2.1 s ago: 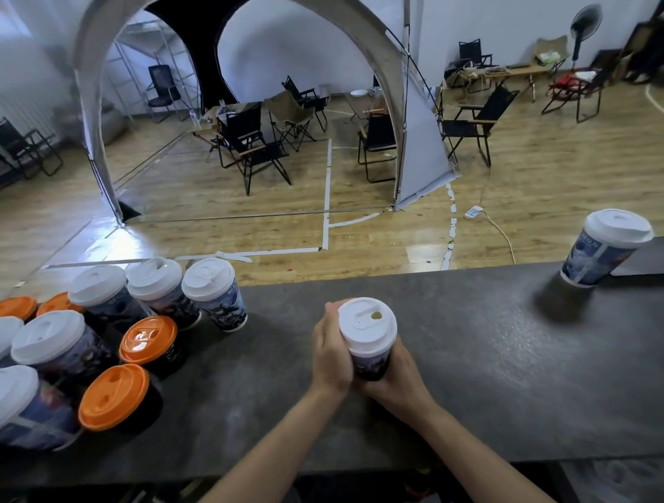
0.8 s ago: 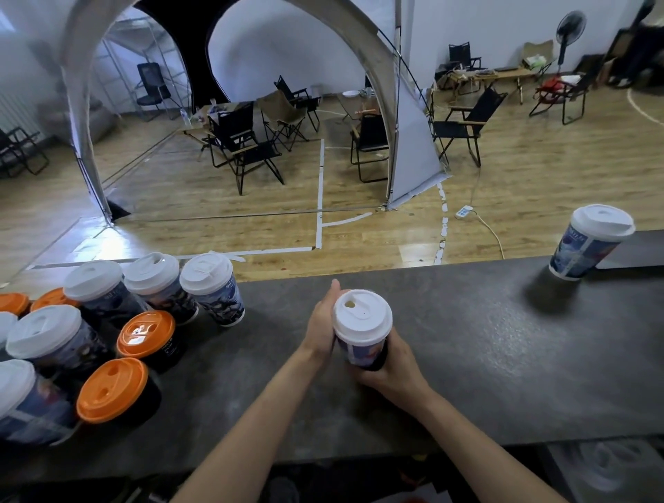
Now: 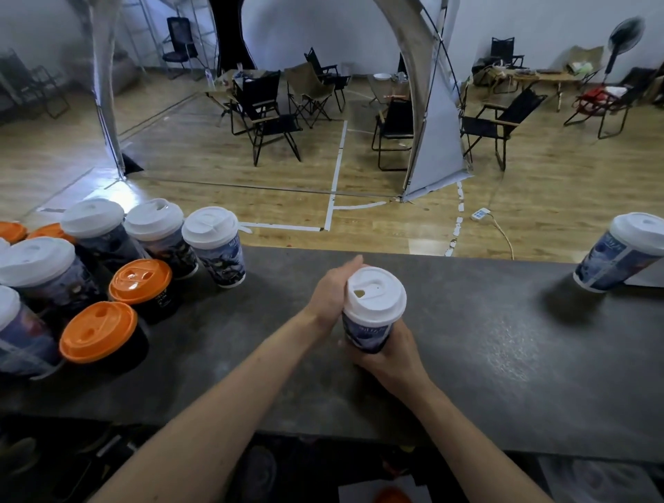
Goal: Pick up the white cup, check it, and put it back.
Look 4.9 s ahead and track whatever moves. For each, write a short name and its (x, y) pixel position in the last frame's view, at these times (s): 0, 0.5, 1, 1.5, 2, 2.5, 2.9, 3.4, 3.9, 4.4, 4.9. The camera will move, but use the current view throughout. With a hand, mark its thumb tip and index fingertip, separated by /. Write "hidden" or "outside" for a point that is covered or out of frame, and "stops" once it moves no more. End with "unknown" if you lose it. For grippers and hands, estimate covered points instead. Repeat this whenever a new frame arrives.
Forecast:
white-lidded printed paper cup: (372, 308) (374, 301) (376, 306) (370, 303) (376, 303) (377, 305) (375, 305) (382, 246) (415, 147) (420, 100) (431, 98)
left hand: (357, 258)/(379, 282) (344, 264)/(372, 282) (354, 260)/(382, 283) (348, 264)/(373, 278) (350, 268)/(374, 281) (365, 263)/(379, 281) (365, 264)/(378, 282) (372, 173)/(394, 205) (410, 76)/(416, 114) (405, 15)/(422, 72) (450, 22)/(416, 59)
right hand: (342, 343)/(366, 302) (343, 339)/(371, 298) (354, 348)/(368, 309) (343, 342)/(372, 300) (346, 339)/(375, 302) (351, 341)/(371, 308) (353, 344)/(373, 304) (367, 260)/(356, 268) (472, 128)/(371, 194) (498, 67)/(364, 168) (506, 73)/(380, 164)

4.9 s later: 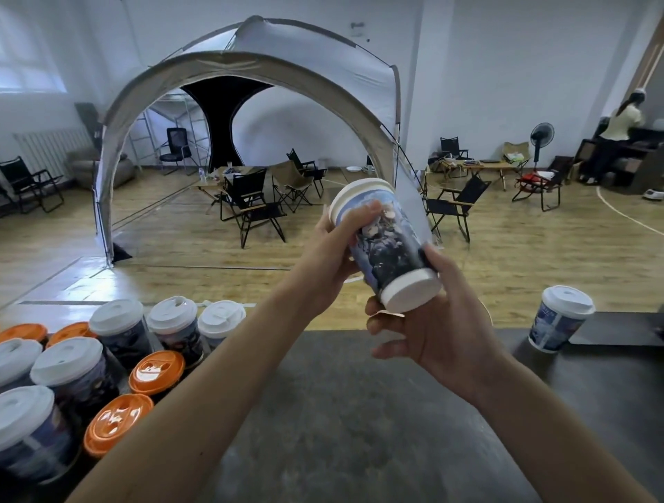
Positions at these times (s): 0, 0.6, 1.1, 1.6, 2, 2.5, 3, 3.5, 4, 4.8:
white-lidded printed paper cup: (384, 245) (393, 235) (397, 244) (381, 251) (394, 253) (381, 259) (339, 340) (200, 376) stops
left hand: (388, 212)/(374, 212) (386, 208)/(379, 196) (399, 225)/(380, 206) (386, 227)/(371, 210) (398, 238)/(380, 213) (377, 233)/(363, 226) (314, 330)/(347, 343) (217, 374)/(183, 344) (226, 386)/(197, 351) (456, 373)/(451, 355)
right hand: (417, 243)/(358, 284) (426, 243)/(368, 282) (436, 249)/(366, 274) (417, 253)/(358, 294) (431, 251)/(368, 286) (410, 267)/(370, 295) (308, 343)/(348, 318) (279, 427)/(294, 387) (301, 430)/(307, 414) (541, 355)/(581, 342)

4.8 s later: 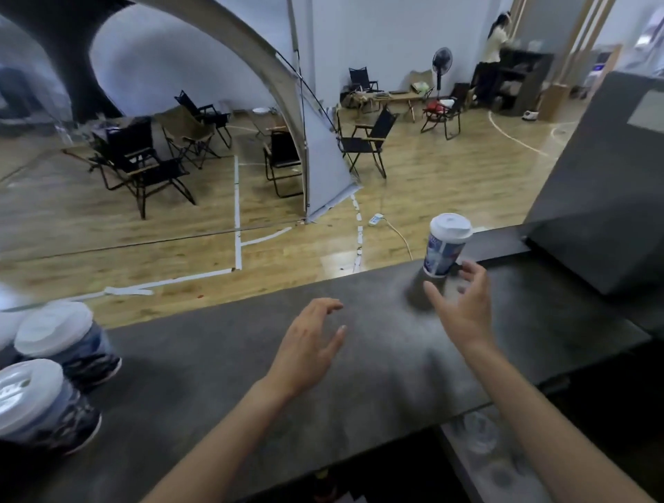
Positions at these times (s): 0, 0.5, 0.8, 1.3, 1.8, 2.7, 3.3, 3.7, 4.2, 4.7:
white-lidded printed paper cup: (446, 245) (441, 246) (382, 285) (292, 344) (288, 352) (281, 353) (280, 356) (281, 357) (282, 353) (280, 349)
left hand: (344, 326)/(340, 307) (307, 337)/(305, 319) (288, 330)/(290, 319) (261, 322)/(287, 320) (258, 330)/(280, 324) (255, 325)/(276, 340) (261, 318)/(283, 333) (259, 323)/(279, 335) (258, 325)/(282, 333) (253, 318)/(276, 329)
right hand: (424, 287)/(458, 267) (420, 258)/(450, 244) (363, 304)/(388, 273) (278, 379)/(298, 328) (270, 389)/(286, 335) (269, 398)/(282, 335) (269, 400)/(279, 344) (267, 402)/(278, 343) (267, 397)/(283, 336) (272, 391)/(286, 334)

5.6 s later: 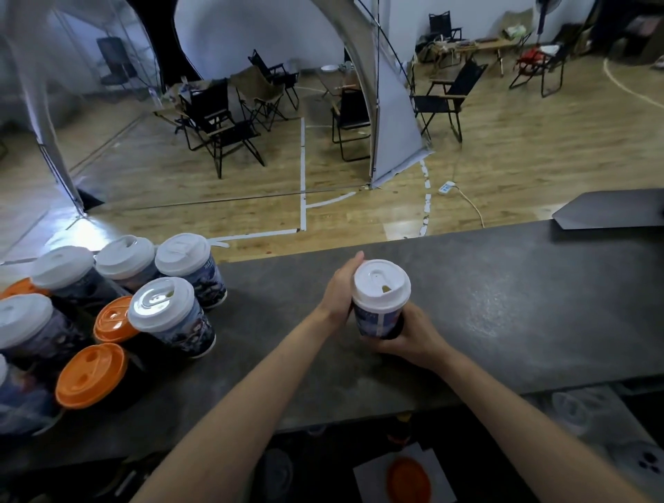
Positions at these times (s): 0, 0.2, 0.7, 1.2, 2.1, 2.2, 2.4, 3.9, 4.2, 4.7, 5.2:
white-lidded printed paper cup: (380, 298) (380, 296) (380, 295) (380, 296) (360, 183) (364, 161) (360, 140) (345, 110) (376, 86) (355, 88) (345, 81)
left hand: (360, 257)/(383, 274) (355, 269)/(376, 282) (355, 260)/(379, 275) (353, 261)/(374, 274) (356, 121)/(367, 147) (343, 97)/(381, 131) (344, 55)/(382, 99) (338, 18)/(340, 44) (324, 42)/(368, 59) (331, 32)/(331, 38) (324, 27)/(330, 37)
right hand: (361, 337)/(372, 293) (358, 334)/(372, 283) (362, 334)/(373, 288) (367, 337)/(374, 292) (370, 189)/(338, 220) (396, 147)/(332, 207) (399, 115)/(316, 195) (386, 77)/(331, 157) (428, 49)/(301, 150) (431, 29)/(323, 149) (405, 55)/(319, 149)

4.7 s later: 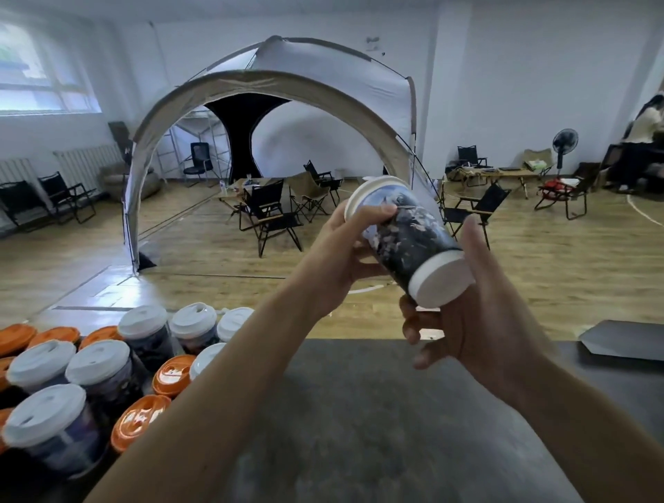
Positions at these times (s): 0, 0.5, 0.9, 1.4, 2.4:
white-lidded printed paper cup: (407, 241) (400, 233) (392, 230) (394, 264) (335, 389)
left hand: (396, 212)/(391, 203) (390, 206)/(389, 201) (370, 200)/(397, 216) (375, 247)/(364, 246) (340, 369)/(326, 343)
right hand: (454, 226)/(384, 274) (439, 230)/(381, 273) (447, 215)/(360, 272) (427, 257)/(414, 272) (338, 451)/(344, 394)

